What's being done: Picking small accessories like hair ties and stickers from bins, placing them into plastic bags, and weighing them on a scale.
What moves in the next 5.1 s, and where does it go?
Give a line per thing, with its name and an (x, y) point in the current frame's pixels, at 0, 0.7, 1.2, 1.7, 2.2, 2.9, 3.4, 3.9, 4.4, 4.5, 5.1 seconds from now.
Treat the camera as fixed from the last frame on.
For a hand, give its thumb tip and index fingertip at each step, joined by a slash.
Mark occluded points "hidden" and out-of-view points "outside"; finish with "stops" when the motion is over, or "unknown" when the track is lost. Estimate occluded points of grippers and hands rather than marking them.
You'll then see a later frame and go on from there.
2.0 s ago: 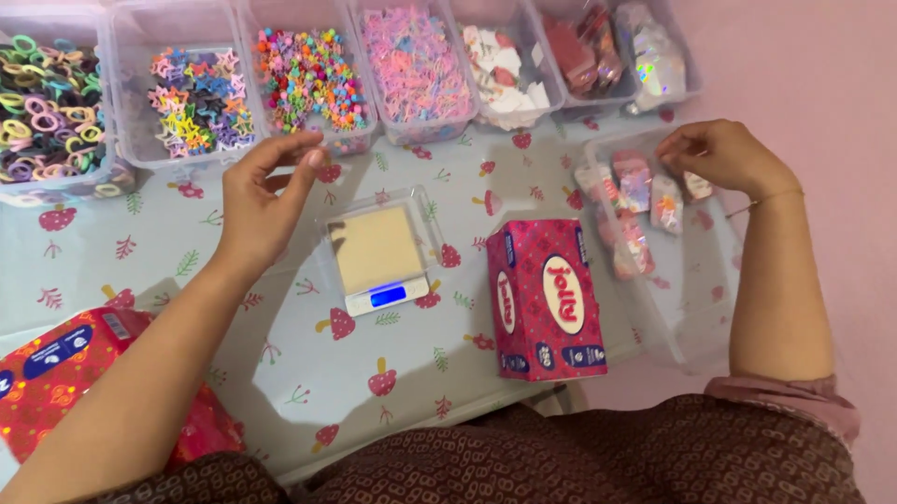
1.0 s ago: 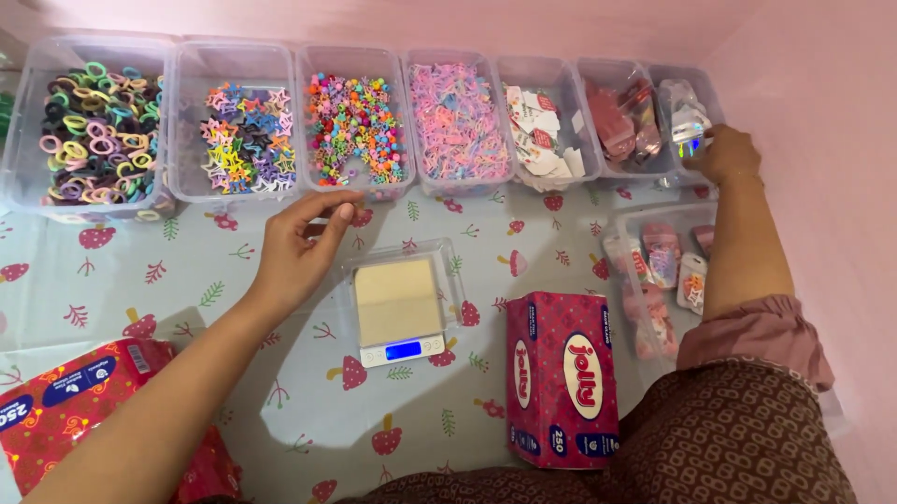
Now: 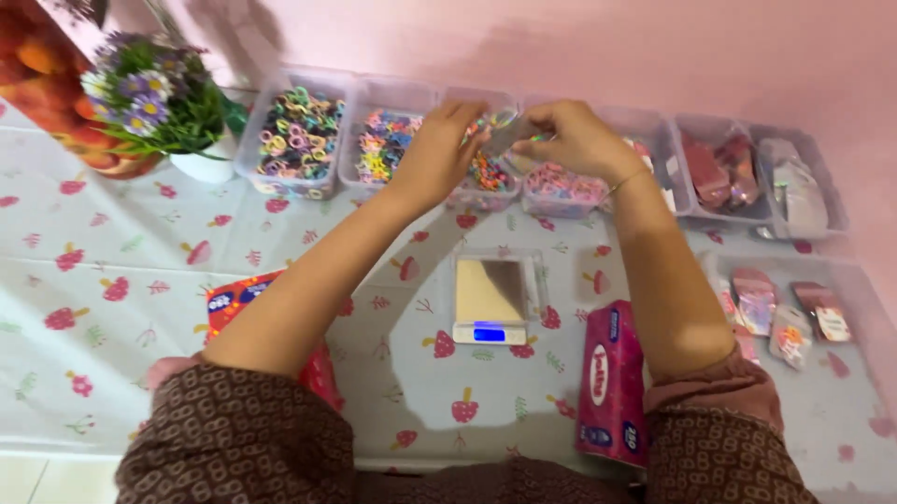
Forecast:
small clear holographic zip pouch: (502, 134) (476, 137) (475, 144) (486, 156) (480, 184) (487, 165) (488, 161) (478, 159) (474, 163) (475, 165) (474, 171)
red and white sticker: hidden hidden hidden hidden hidden hidden hidden hidden (532, 120) (517, 125) (513, 128)
left hand: (488, 136)/(488, 110) (500, 152)/(445, 117) (488, 169)/(479, 114) (487, 185)/(500, 141) (473, 164)/(508, 168) (482, 183)/(505, 167) (484, 170)/(504, 149) (469, 154)/(499, 154) (464, 150)/(500, 157) (466, 153)/(502, 162) (462, 144)/(505, 160)
right hand: (517, 152)/(516, 143) (490, 141)/(492, 136) (503, 151)/(480, 121) (489, 166)/(486, 143) (488, 170)/(490, 170) (482, 179)/(477, 177) (675, 151)/(664, 153) (691, 153)/(687, 169) (551, 122)/(546, 116) (530, 134)/(526, 128) (524, 141)/(519, 141)

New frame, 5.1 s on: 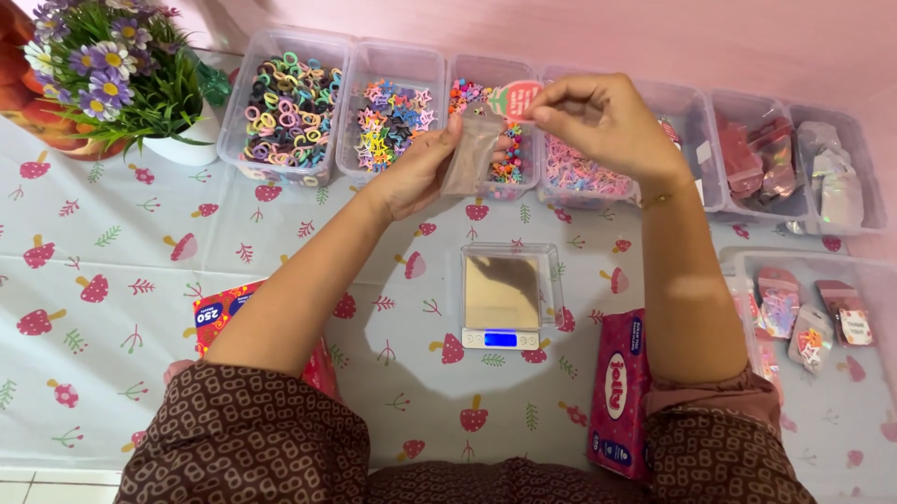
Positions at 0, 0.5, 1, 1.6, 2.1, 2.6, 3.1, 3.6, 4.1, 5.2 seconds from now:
small clear holographic zip pouch: (471, 154) (476, 156) (471, 149) (473, 138) (447, 104) (453, 111) (453, 116) (446, 127) (443, 132) (453, 122)
red and white sticker: (519, 99) (501, 117) (474, 143) hidden hidden hidden hidden (446, 128) (443, 134) hidden
tiny purple hair clip: hidden hidden hidden hidden hidden hidden (485, 65) (455, 80) hidden hidden
left hand: (456, 118)/(505, 134) (465, 128)/(510, 148) (456, 118)/(490, 142) (466, 129)/(504, 121) (443, 103)/(461, 82) (446, 112)/(469, 90) (442, 109)/(477, 95) (429, 97)/(475, 97) (437, 104)/(481, 112) (441, 109)/(479, 106)
right hand: (531, 117)/(525, 115) (520, 108)/(516, 103) (481, 143)/(485, 131) (485, 133)/(479, 115) (498, 132)/(486, 118) (494, 123)/(492, 118) (479, 78)/(480, 60) (454, 91)/(449, 72) (443, 134)/(455, 125) (492, 148)/(499, 156)

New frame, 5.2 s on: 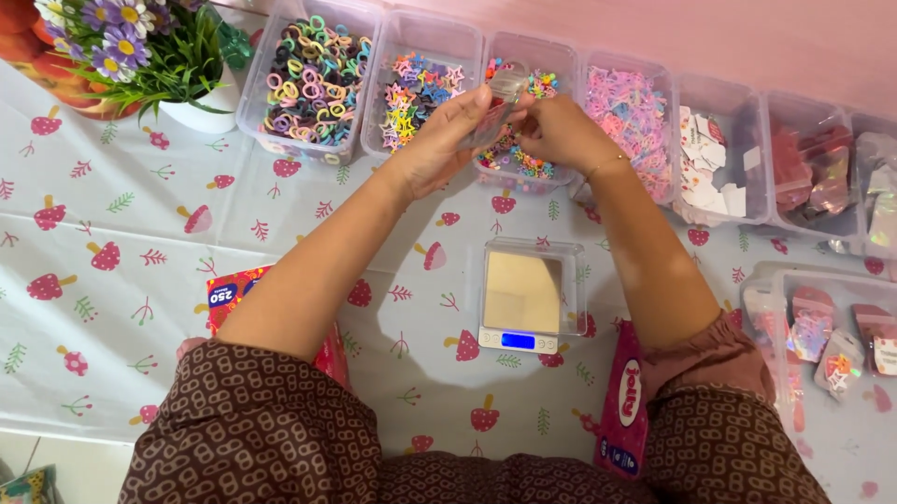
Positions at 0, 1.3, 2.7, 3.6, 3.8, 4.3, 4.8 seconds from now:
right hand: (528, 137)/(536, 146) (530, 148)/(530, 153) (525, 53)/(534, 39) (524, 88)/(516, 91) (505, 165)/(496, 164) (517, 112)/(504, 106) (522, 64)/(522, 55)

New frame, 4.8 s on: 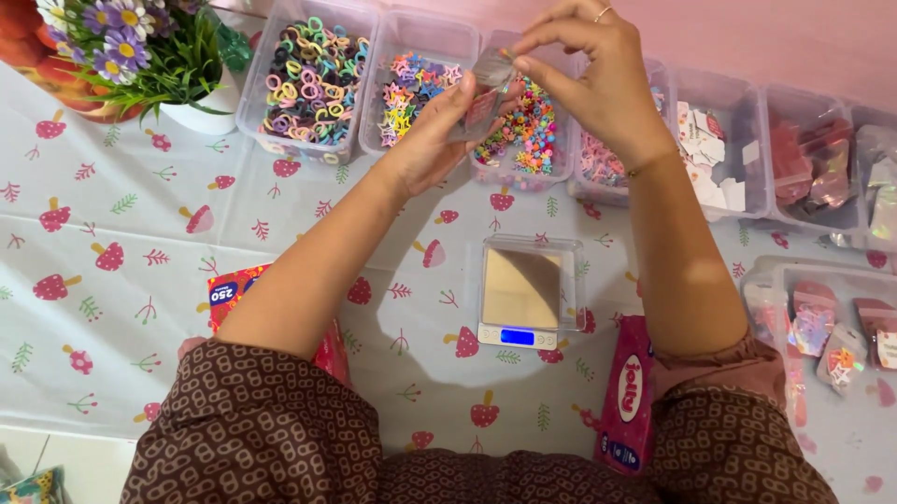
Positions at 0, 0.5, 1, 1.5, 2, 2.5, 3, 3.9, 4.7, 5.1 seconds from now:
small clear holographic zip pouch: (486, 95) (495, 116) (495, 98) (496, 100) (495, 98) (494, 100) (495, 106) (490, 117) stops
tiny peach and blue hair clips: hidden hidden hidden hidden hidden hidden (515, 57) (502, 77) (491, 74) hidden
left hand: (471, 79)/(511, 75) (494, 103)/(527, 101) (484, 93)/(519, 86) (486, 92)/(520, 92) (483, 91)/(520, 86) (486, 93)/(520, 95) (483, 91)/(520, 88) (482, 88)/(524, 99) stops
right hand: (512, 59)/(512, 49) (510, 108)/(503, 99) (544, 125)/(534, 130) (540, 119)/(532, 115) (527, 141)/(522, 141) (518, 134)/(517, 135) (514, 70)/(521, 57) (505, 86)/(497, 74) (501, 76)/(496, 71) (496, 111)/(497, 92)

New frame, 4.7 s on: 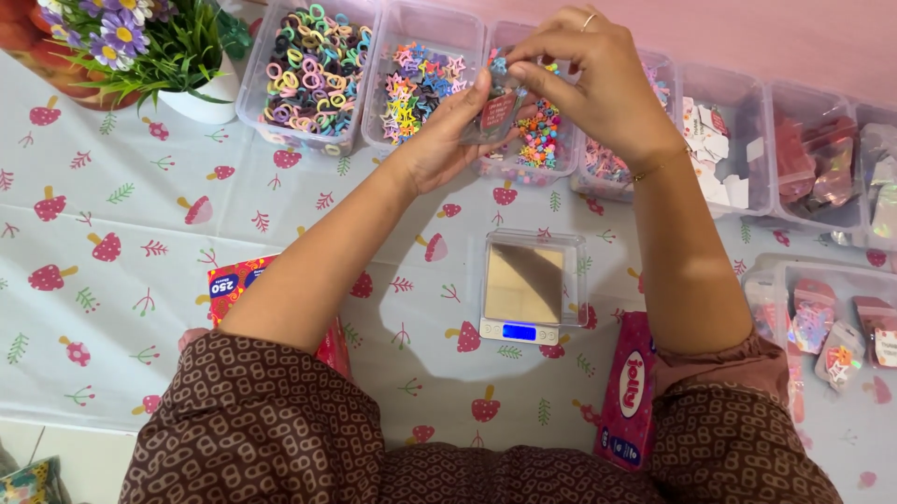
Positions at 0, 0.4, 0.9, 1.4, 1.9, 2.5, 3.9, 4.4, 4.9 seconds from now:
small clear holographic zip pouch: (495, 108) (493, 111) (492, 109) (487, 78) (489, 81) (493, 84) (494, 86) (495, 95) (494, 99)
left hand: (485, 75)/(527, 81) (485, 77)/(529, 87) (488, 78)/(524, 84) (474, 67)/(513, 68) (478, 71)/(514, 74) (481, 75)/(517, 76) (482, 74)/(521, 76) (483, 75)/(526, 82) (481, 75)/(523, 74)
right hand: (509, 66)/(504, 61) (503, 102)/(504, 83) (503, 102)/(506, 88) (523, 109)/(516, 107) (522, 135)/(505, 122) (520, 120)/(509, 123) (518, 133)/(509, 127) (516, 60)/(512, 38) (514, 57)/(510, 47)

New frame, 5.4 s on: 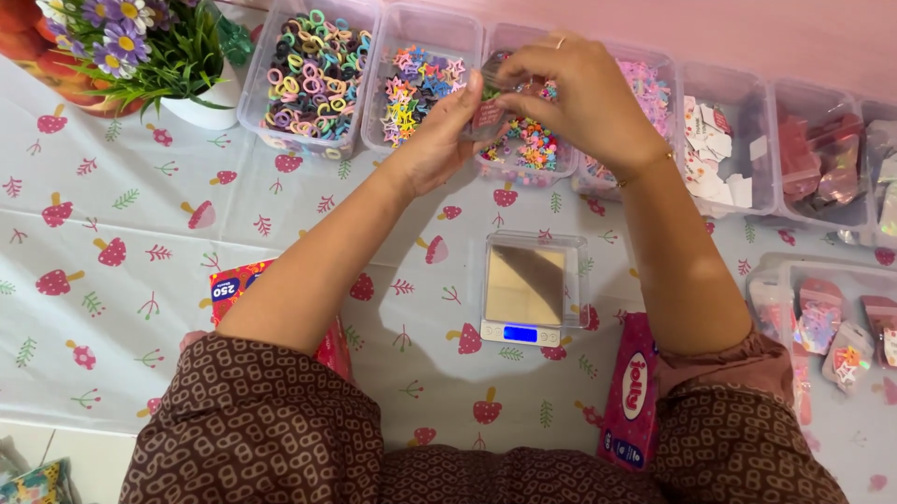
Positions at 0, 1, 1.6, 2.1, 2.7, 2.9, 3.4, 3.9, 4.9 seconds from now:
small clear holographic zip pouch: (488, 106) (484, 80) (489, 83) (825, 192) (849, 418) (840, 413) (835, 411) hidden hidden
red and white sticker: (486, 115) (481, 95) (490, 100) (818, 202) (852, 417) (843, 412) (837, 412) hidden hidden
left hand: (477, 75)/(521, 87) (476, 61)/(493, 64) (484, 67)/(494, 67) (507, 87)/(489, 81) (510, 96)/(499, 93) (510, 100)/(503, 93) (504, 107)/(499, 104) (513, 129)/(518, 117) (569, 207)/(599, 151)
right hand: (493, 103)/(502, 91) (486, 67)/(492, 58) (491, 67)/(497, 67) (835, 175)/(860, 179) (863, 399)/(850, 400) (852, 394)/(839, 375) outside (802, 175)/(804, 161) (702, 109)/(700, 68)

